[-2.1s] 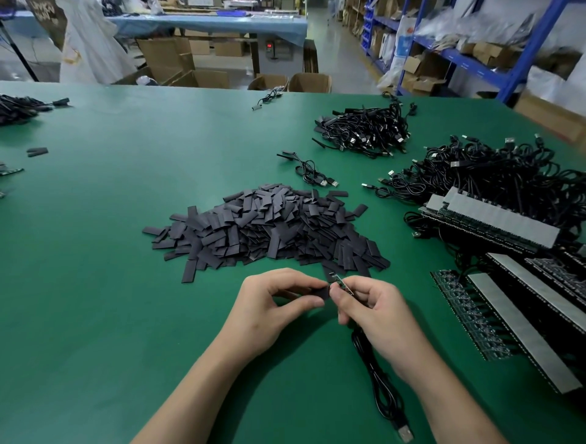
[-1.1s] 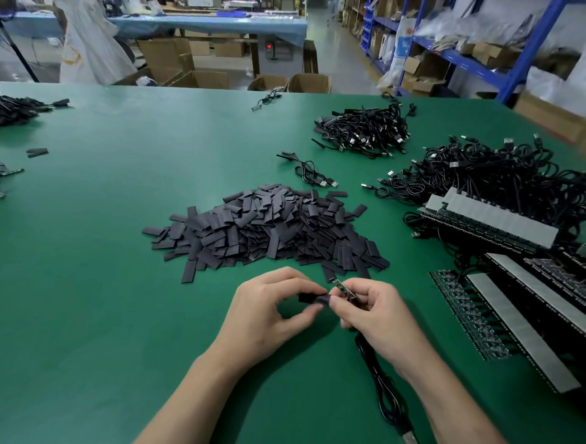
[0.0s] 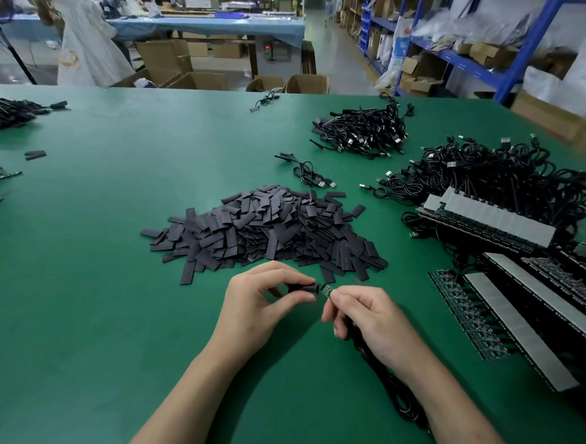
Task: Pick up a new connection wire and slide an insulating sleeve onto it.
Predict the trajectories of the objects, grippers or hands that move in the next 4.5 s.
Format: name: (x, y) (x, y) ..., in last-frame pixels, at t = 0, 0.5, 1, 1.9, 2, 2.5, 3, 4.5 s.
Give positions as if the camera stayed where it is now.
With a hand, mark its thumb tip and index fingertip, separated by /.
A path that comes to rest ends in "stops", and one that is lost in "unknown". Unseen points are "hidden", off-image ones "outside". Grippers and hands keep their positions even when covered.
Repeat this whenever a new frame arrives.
bundled black USB cable with small circuit board: (386, 377) (388, 382) (391, 385) (385, 376) (386, 376) (385, 367) (382, 364) (382, 359)
flat black insulating sleeve: (303, 288) (305, 296) (306, 302) stops
left hand: (312, 294)/(311, 284) (315, 302)/(314, 290) (315, 311)/(316, 294) (315, 307)/(316, 295) (319, 312)/(320, 299) (318, 307)/(317, 295) stops
right hand: (332, 289)/(322, 319) (325, 301)/(329, 334) (324, 305)/(329, 336) (327, 314)/(326, 301) (326, 315)/(323, 303) (326, 309)/(333, 305) stops

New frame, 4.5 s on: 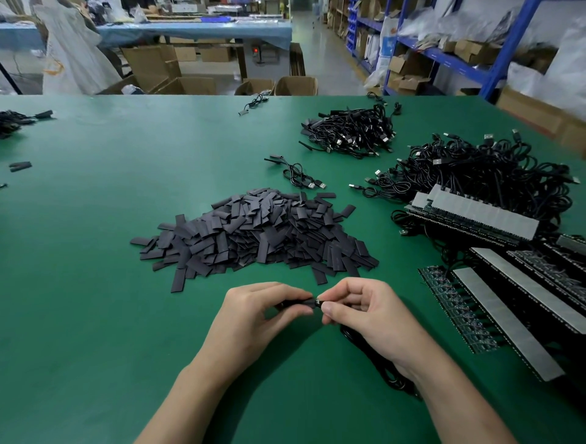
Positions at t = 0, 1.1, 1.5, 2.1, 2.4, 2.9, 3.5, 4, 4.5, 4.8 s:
bundled black USB cable with small circuit board: (374, 357) (371, 357) (363, 360) (359, 361) (356, 361) (353, 361) (357, 363) (359, 367) (356, 372) (353, 367)
flat black insulating sleeve: (299, 304) (308, 288) (308, 287) (307, 283) (307, 283) (308, 280) (308, 281) (308, 284) (311, 287) (304, 292)
left hand: (311, 307)/(308, 297) (295, 290)/(295, 278) (294, 287)/(297, 272) (295, 285)/(295, 263) (298, 284)/(297, 263) (307, 296)/(301, 260) (304, 296)/(300, 261) (298, 288)/(297, 276) (307, 291)/(307, 280) (297, 284)/(292, 286)
right hand: (322, 309)/(321, 304) (323, 299)/(327, 291) (315, 302)/(318, 289) (313, 300)/(319, 289) (312, 300)/(320, 290) (313, 300)/(318, 292) (313, 297)/(308, 303) (314, 290)/(304, 294) (314, 291)/(309, 306) (304, 302)/(301, 310)

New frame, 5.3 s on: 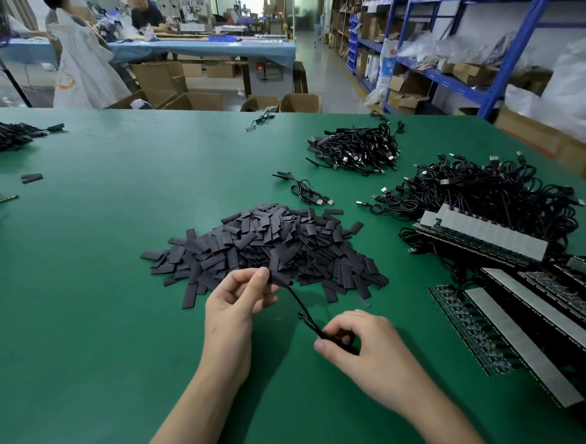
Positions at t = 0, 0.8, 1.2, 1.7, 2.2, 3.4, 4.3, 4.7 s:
bundled black USB cable with small circuit board: (331, 341) (303, 191) stops
flat black insulating sleeve: (279, 278) (275, 172) hidden hidden hidden hidden hidden hidden
green circuit board strip with attached black cables: (493, 235) (493, 235) (493, 235) (501, 233) (518, 237) (553, 148) (483, 243) (427, 320)
left hand: (265, 275)/(266, 276) (298, 287)/(300, 290) (305, 292)/(310, 297) (390, 272)/(402, 276) (476, 223)/(461, 234) (518, 173)/(511, 171) (388, 220)/(426, 232) (341, 303)/(408, 338)
right hand: (314, 344)/(324, 346) (294, 167)/(308, 159) (405, 211)/(409, 200) (471, 249)/(496, 227) (488, 241)/(495, 217) (544, 155)/(529, 155) unknown

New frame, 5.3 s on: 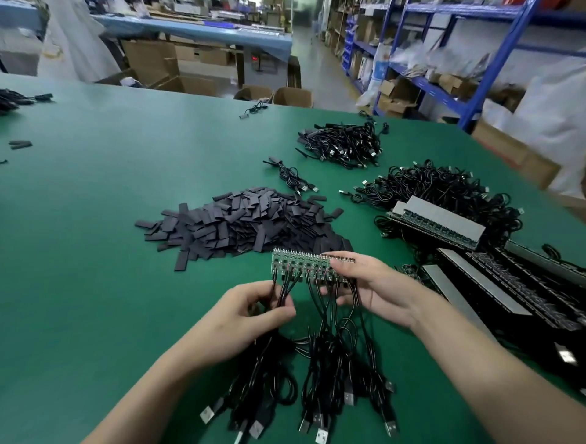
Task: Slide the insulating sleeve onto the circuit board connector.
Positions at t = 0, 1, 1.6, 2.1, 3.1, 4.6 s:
green circuit board strip with attached black cables: (313, 266) (298, 267) (292, 278) (318, 293) (317, 300) (313, 309)
bundled black USB cable with small circuit board: hidden hidden hidden hidden (247, 356) (356, 334)
left hand: (297, 309)/(293, 314) (295, 318)/(292, 305) (283, 330)/(284, 316) (288, 280)/(286, 292) (283, 284)/(289, 288) (285, 274)/(288, 262)
right hand: (327, 268)/(318, 260) (310, 316)/(308, 270) (321, 320)/(309, 278) (339, 287)/(341, 277) (289, 294)/(292, 298) (318, 269)/(320, 288)

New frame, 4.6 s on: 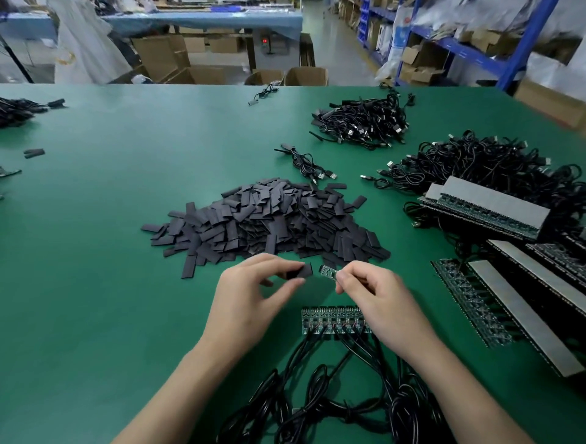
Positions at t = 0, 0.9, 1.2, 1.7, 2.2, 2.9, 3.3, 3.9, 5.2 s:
bundled black USB cable with small circuit board: (389, 352) (394, 358) (394, 358) (395, 362) (395, 365) (396, 368) (396, 361) (396, 366) (394, 362)
flat black insulating sleeve: (299, 272) (301, 282) (302, 285) (303, 290) (302, 288) (308, 293) (302, 286) (309, 292) (311, 273)
left hand: (300, 280)/(303, 266) (300, 289)/(306, 276) (303, 292)/(308, 279) (305, 297)/(312, 283) (303, 295)/(311, 281) (309, 300)/(315, 284) (306, 293)/(309, 279) (311, 299)/(314, 284) (293, 277)/(293, 265)
right hand: (339, 273)/(343, 296) (332, 283)/(348, 309) (331, 285)/(345, 312) (331, 288)/(344, 315) (327, 292)/(341, 316) (324, 297)/(334, 316) (335, 291)/(339, 302) (330, 295)/(330, 306) (333, 289)/(334, 301)

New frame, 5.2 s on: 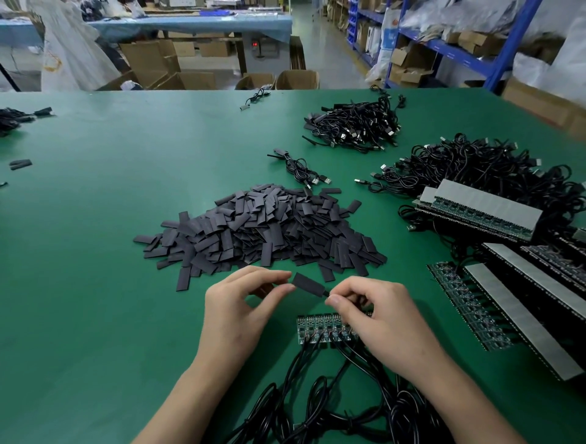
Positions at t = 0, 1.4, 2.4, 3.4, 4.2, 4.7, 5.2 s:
green circuit board strip with attached black cables: (331, 329) (331, 329) (314, 314) (332, 312) (355, 309) (373, 316) hidden
bundled black USB cable with small circuit board: (396, 373) (374, 342) (321, 135) (305, 166) stops
flat black insulating sleeve: (309, 285) (287, 269) (288, 98) (280, 152) hidden hidden hidden
bundled black USB cable with small circuit board: hidden hidden hidden hidden (277, 381) (278, 373) (340, 368)
left hand: (291, 288)/(290, 275) (272, 273)/(279, 265) (309, 334)/(304, 303) (312, 317)/(309, 316) (302, 302)/(302, 300) (287, 293)/(284, 282) (282, 275)/(281, 267)
right hand: (331, 298)/(333, 310) (335, 311)/(341, 316) (307, 109)/(315, 103) (308, 313)/(312, 308) (325, 309)/(327, 306) (306, 316)/(297, 297) (337, 286)/(332, 305)

